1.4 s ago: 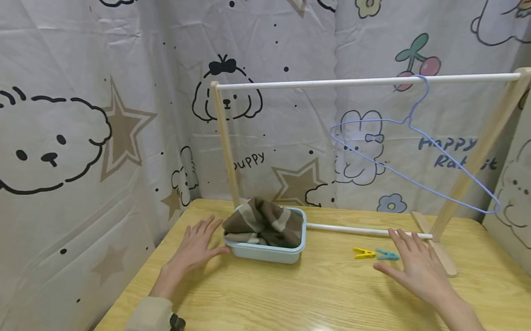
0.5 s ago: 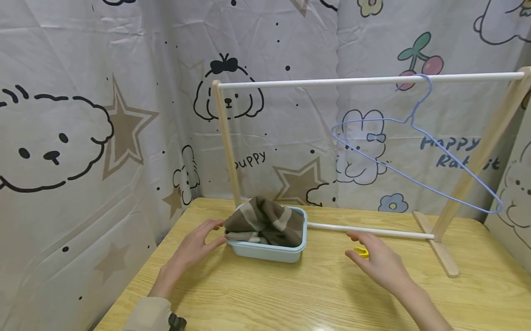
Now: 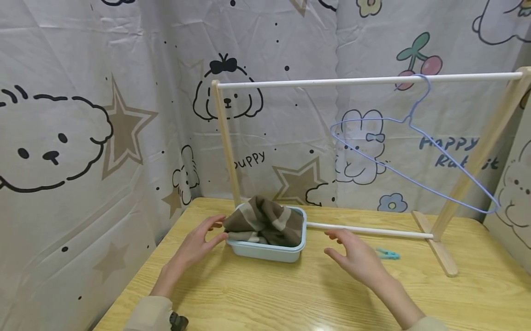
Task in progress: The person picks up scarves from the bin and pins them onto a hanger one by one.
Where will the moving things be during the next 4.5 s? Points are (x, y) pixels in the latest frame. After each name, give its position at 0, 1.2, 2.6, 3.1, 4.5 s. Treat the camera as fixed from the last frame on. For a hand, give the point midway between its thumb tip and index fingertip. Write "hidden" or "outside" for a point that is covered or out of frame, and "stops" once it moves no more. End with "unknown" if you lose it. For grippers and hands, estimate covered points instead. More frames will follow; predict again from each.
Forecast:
brown plaid scarf: (265, 222) (265, 223) (264, 217) (257, 203) (216, 195)
left hand: (228, 224) (238, 220) (236, 191) (231, 156) (180, 87)
right hand: (323, 239) (298, 241) (294, 241) (294, 241) (304, 239)

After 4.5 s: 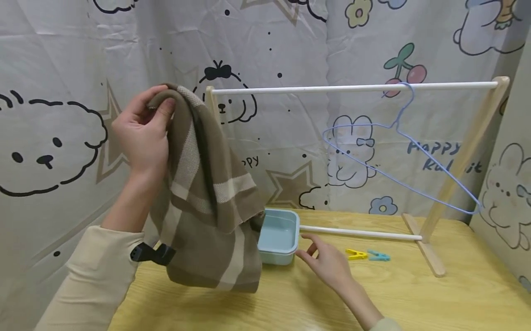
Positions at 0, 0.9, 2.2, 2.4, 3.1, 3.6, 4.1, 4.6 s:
brown plaid scarf: (211, 198) (226, 212) (232, 211) (232, 211) (232, 212) (233, 213) (235, 213) (242, 203)
left hand: (176, 93) (195, 115) (200, 118) (199, 118) (199, 119) (202, 120) (201, 114) (204, 104)
right hand: (298, 241) (333, 236) (406, 192) (414, 187) (437, 178) (438, 182) (435, 175) (439, 168)

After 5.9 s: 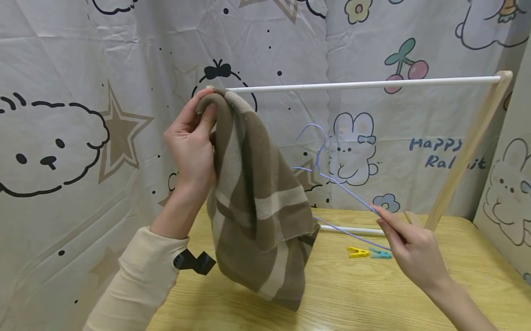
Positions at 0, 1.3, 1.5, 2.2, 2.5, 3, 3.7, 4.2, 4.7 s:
brown plaid scarf: (258, 205) (281, 244) (282, 251) (288, 249) (287, 250) (291, 277) (284, 267) (290, 286) (295, 284)
blue wire hanger: (319, 198) (314, 174) (311, 175) (265, 229) (270, 230) (278, 221) (260, 235) (274, 214) (274, 212)
left hand: (216, 97) (267, 145) (285, 156) (286, 145) (277, 145) (290, 197) (314, 197) (323, 268) (324, 231)
right hand: (371, 214) (373, 216) (370, 217) (334, 257) (339, 256) (343, 246) (329, 252) (342, 239) (336, 239)

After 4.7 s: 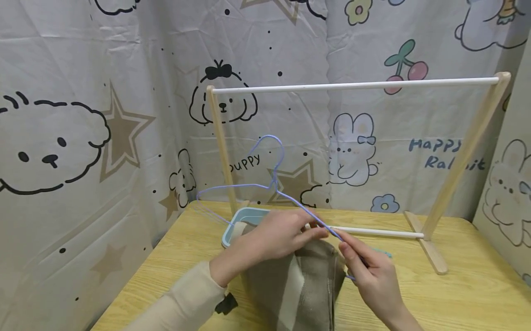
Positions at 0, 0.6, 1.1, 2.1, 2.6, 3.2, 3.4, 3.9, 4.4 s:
brown plaid scarf: (295, 283) (301, 276) (315, 272) (335, 261) (343, 256) (340, 258) (340, 256) (333, 260) (327, 262)
blue wire hanger: (274, 211) (290, 201) (294, 194) (311, 185) (316, 176) (312, 177) (313, 176) (306, 182) (287, 193)
left hand: (324, 231) (305, 241) (317, 228) (273, 216) (281, 200) (295, 203) (293, 203) (295, 204) (300, 207)
right hand: (336, 239) (353, 230) (360, 219) (381, 206) (383, 201) (380, 202) (381, 203) (372, 207) (355, 222)

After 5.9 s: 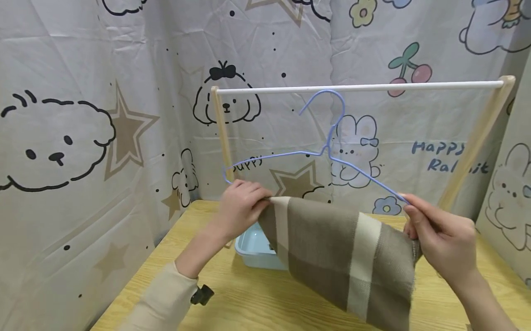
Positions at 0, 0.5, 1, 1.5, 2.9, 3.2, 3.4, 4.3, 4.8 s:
brown plaid scarf: (344, 253) (348, 247) (354, 239) (362, 242) (300, 243) (300, 243) (301, 244) (303, 241) (304, 241)
blue wire hanger: (324, 176) (308, 164) (329, 152) (338, 162) (284, 182) (283, 183) (284, 185) (290, 185) (292, 185)
teal clothespin: hidden hidden hidden hidden (384, 257) (384, 257) (384, 257) (387, 216) (350, 203)
left hand: (274, 199) (296, 204) (279, 178) (254, 165) (218, 186) (219, 189) (221, 191) (230, 194) (232, 194)
right hand: (398, 202) (397, 184) (417, 176) (426, 172) (376, 221) (374, 232) (372, 239) (383, 217) (351, 203)

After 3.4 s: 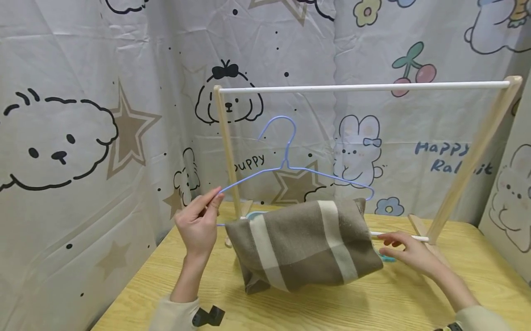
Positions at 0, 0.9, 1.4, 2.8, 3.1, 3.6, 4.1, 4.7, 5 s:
brown plaid scarf: (304, 245) (306, 241) (307, 242) (306, 243) (306, 242) (290, 239) (290, 238) (287, 239) (285, 239)
blue wire hanger: (287, 185) (293, 185) (295, 185) (301, 185) (297, 184) (281, 182) (281, 181) (278, 182) (276, 181)
teal clothespin: (387, 258) (391, 217) (354, 203) (250, 221) (249, 218) (234, 217) (234, 217) (231, 216) (229, 217)
left hand: (224, 191) (232, 194) (235, 194) (242, 196) (237, 194) (226, 191) (225, 192) (222, 191) (220, 190)
right hand: (375, 240) (387, 218) (355, 204) (248, 215) (266, 219) (328, 216) (355, 221) (352, 241) (353, 250)

